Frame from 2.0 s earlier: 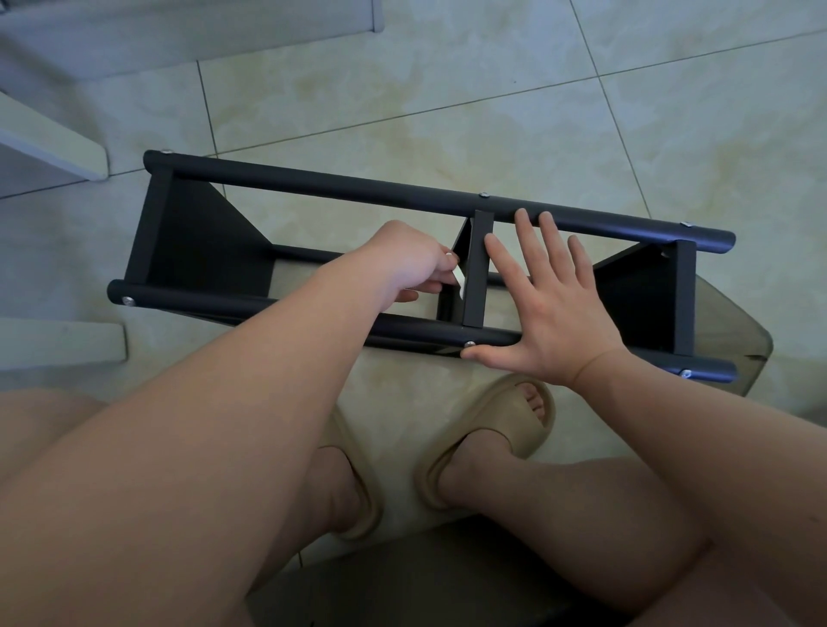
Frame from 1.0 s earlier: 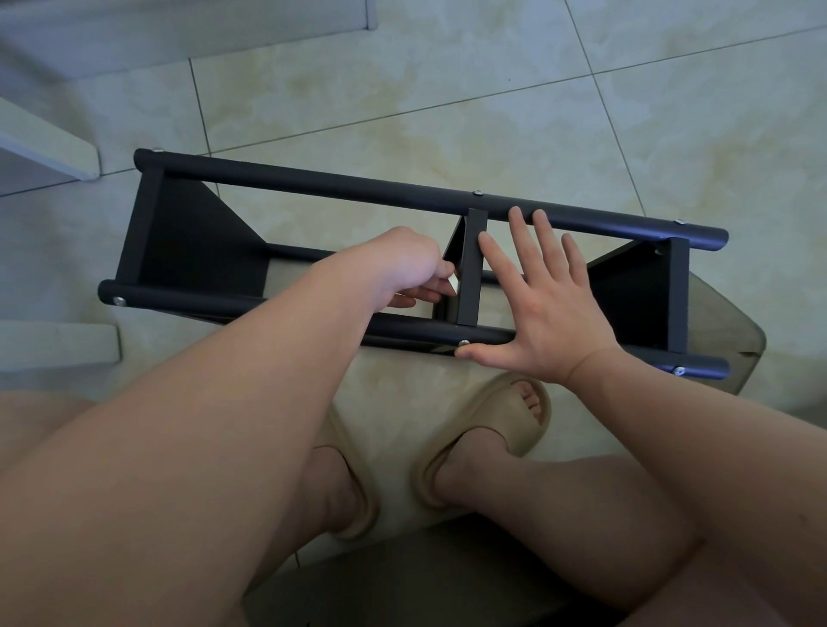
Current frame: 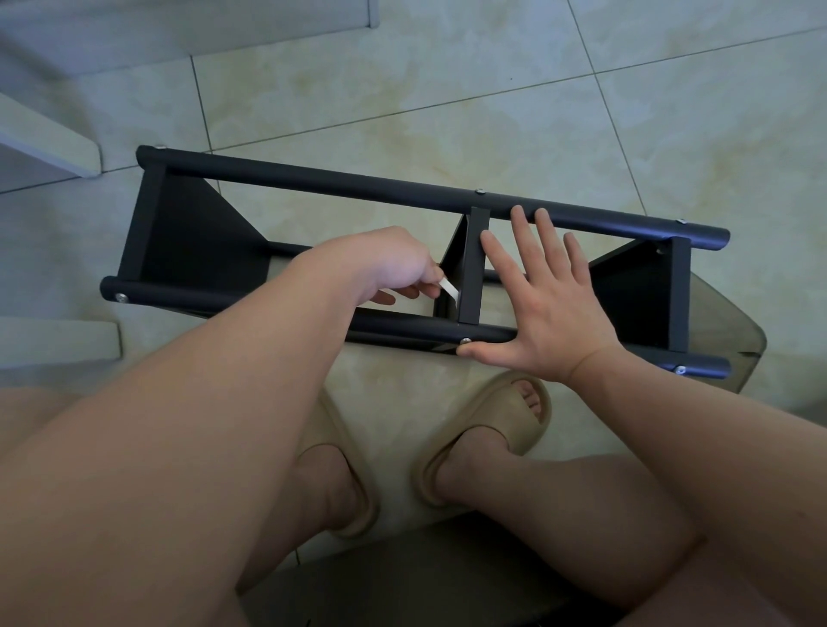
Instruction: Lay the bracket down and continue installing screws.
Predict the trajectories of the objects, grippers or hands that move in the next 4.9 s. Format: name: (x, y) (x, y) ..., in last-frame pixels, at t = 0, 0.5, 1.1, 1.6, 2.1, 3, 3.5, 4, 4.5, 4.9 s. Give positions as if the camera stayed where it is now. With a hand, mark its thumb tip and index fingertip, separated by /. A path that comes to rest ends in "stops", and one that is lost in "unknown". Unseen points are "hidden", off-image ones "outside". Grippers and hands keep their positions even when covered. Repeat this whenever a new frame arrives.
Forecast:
black metal shelf rack: (464, 264) (463, 265) (463, 265) (462, 268) (432, 248) (420, 220) (414, 212) (413, 203) stops
small silver wrench: (447, 287) (444, 293) (433, 299) (409, 161) (374, 146) (389, 262) (392, 271) (403, 261) stops
left hand: (435, 271)/(441, 282) (427, 285)/(435, 300) (411, 296)/(407, 306) (379, 163)/(379, 167) (336, 159)/(339, 152) (363, 267)/(367, 267) (382, 264)/(388, 271) (403, 254)/(400, 254) (409, 245)/(410, 249) (409, 251)/(410, 253)
right hand: (456, 343)/(487, 235) (457, 340)/(488, 233) (457, 344)/(486, 234) (483, 223)/(498, 184) (443, 178)/(465, 182) (418, 308)/(445, 302) (393, 310)/(421, 224) (393, 306)/(420, 226) stops

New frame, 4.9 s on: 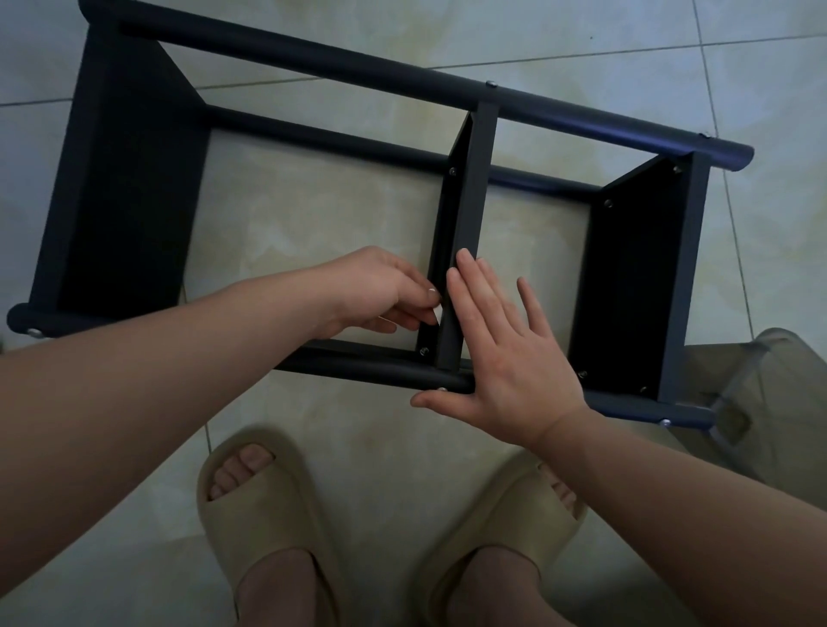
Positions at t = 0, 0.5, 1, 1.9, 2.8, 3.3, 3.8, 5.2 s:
small silver wrench: (437, 310) (435, 317) (428, 324) (423, 345) (434, 301) (435, 298) (437, 310) (422, 344)
left hand: (439, 298)/(440, 302) (431, 304)/(435, 312) (416, 312)/(422, 320) (406, 351)/(402, 359) (435, 293)/(435, 297) (439, 288)/(439, 290) (440, 297)/(440, 304) (402, 352)/(403, 361)

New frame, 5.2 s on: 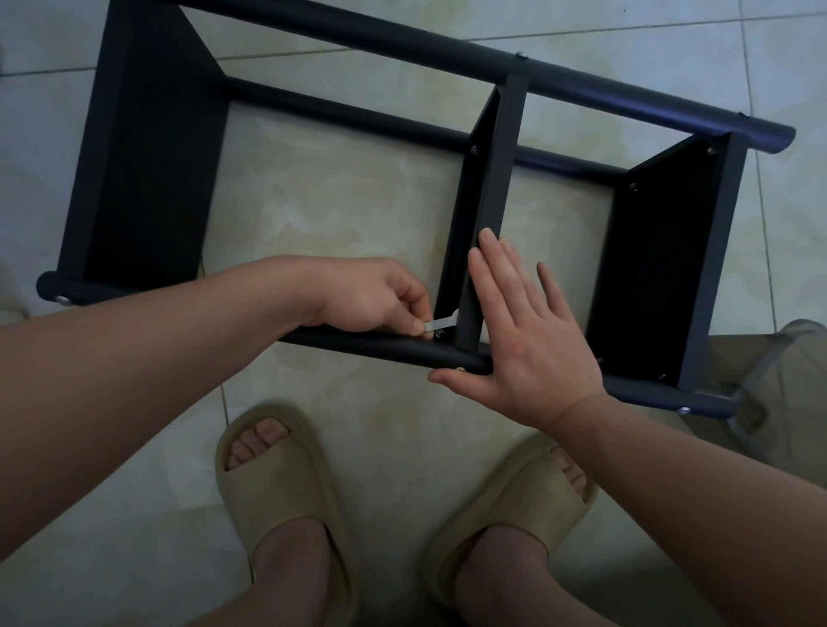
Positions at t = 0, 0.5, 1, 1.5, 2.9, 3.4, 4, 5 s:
black metal shelf rack: (483, 213) (484, 213) (480, 228) (475, 229) (501, 481) (507, 479) (506, 468) (510, 461)
small silver wrench: (441, 323) (421, 299) (490, 65) (475, 6) (432, 441) (446, 413) (476, 418) (486, 417)
left hand: (420, 330)/(421, 340) (402, 296)/(402, 300) (445, 52)/(451, 60) (438, 9)/(431, 12) (385, 451)/(385, 449) (404, 396)/(426, 431) (466, 399)/(470, 403) (483, 382)/(482, 389)
right hand: (432, 365)/(479, 250) (431, 371)/(475, 250) (550, 166)/(585, 73) (575, 85)/(581, 76) (559, 616)/(595, 446) (468, 623)/(511, 377) (468, 596)/(519, 384) (468, 592)/(543, 369)

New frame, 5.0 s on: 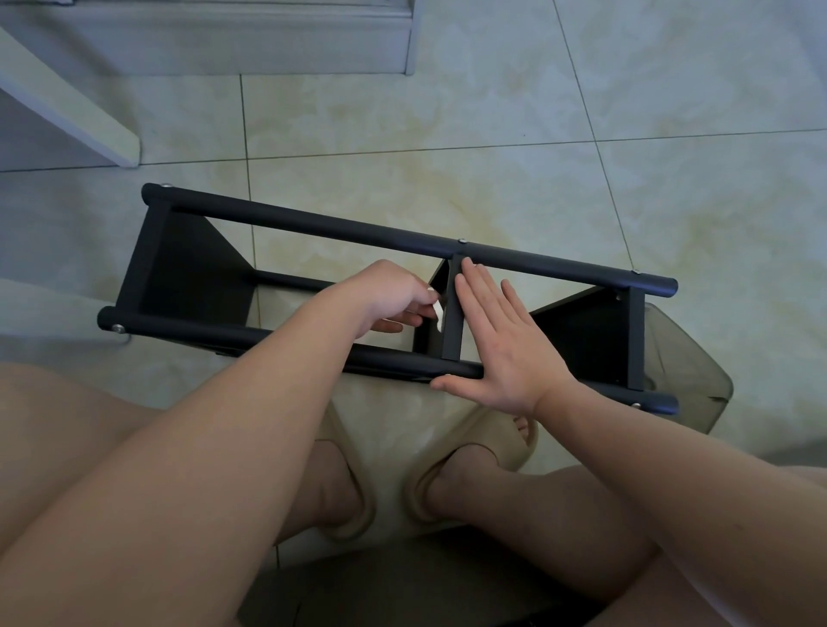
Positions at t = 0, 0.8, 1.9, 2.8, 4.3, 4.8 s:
small silver wrench: (438, 312) (438, 315) (427, 330) (416, 322) (439, 302) (439, 312)
left hand: (435, 291)/(436, 298) (437, 305)/(438, 314) (411, 322)/(421, 334) (399, 323)/(408, 324) (439, 291)/(441, 294) (434, 297)/(437, 305)

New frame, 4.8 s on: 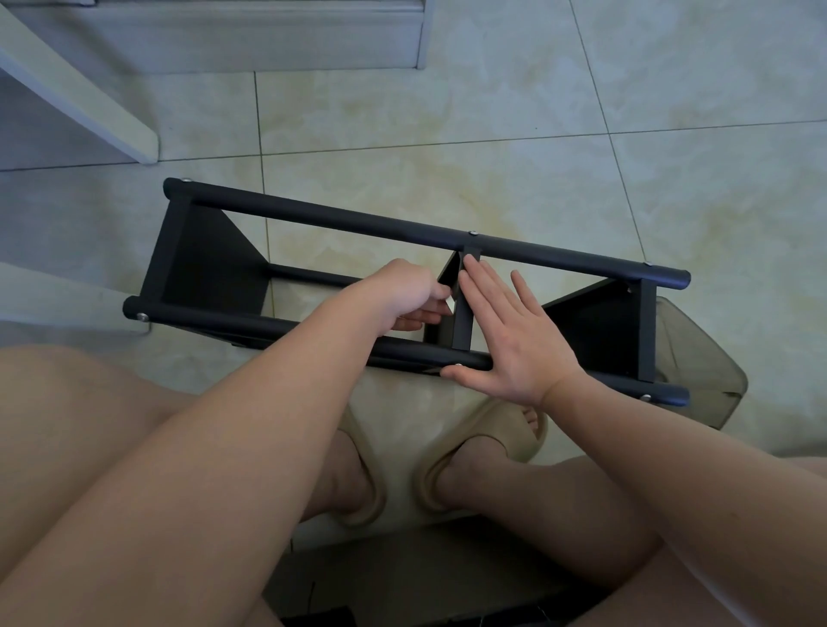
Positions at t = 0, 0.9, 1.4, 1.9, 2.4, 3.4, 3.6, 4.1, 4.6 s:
small silver wrench: (450, 304) (443, 315) (437, 324) (438, 328) (445, 311) (446, 305) (450, 302) (447, 309) (441, 317)
left hand: (445, 289)/(448, 296) (433, 299)/(440, 307) (423, 319)/(430, 329) (421, 327)/(428, 331) (440, 303)/(447, 305) (442, 282)/(446, 290) (448, 287)/(452, 294) (440, 292)/(446, 303) (426, 306)/(433, 314)

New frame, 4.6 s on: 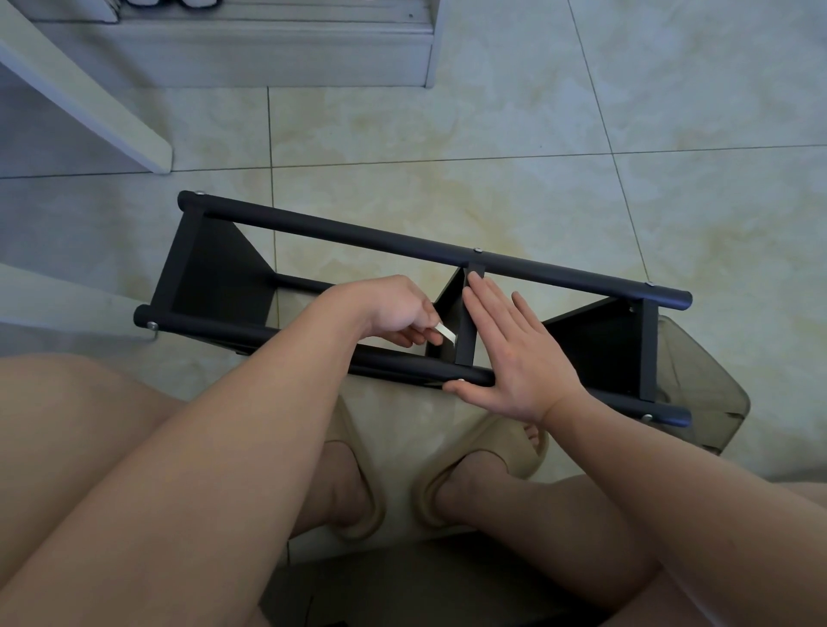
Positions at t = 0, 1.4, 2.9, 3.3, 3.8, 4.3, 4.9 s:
black metal shelf rack: (460, 319) (461, 320) (462, 319) (460, 320) (460, 319) (461, 318) (445, 238)
small silver wrench: (445, 332) (448, 333) (451, 327) (446, 330) (442, 338) (443, 346) (432, 211)
left hand: (430, 321)/(437, 329) (445, 318)/(448, 323) (444, 313)/(449, 318) (436, 317)/(442, 324) (430, 331)/(434, 341) (429, 347)/(431, 350) (399, 218)/(409, 237)
right hand: (444, 378)/(469, 288) (443, 378)/(468, 288) (444, 379)/(469, 289) (444, 379)/(469, 290) (444, 379)/(468, 289) (445, 377)/(469, 288) (444, 286)/(451, 196)

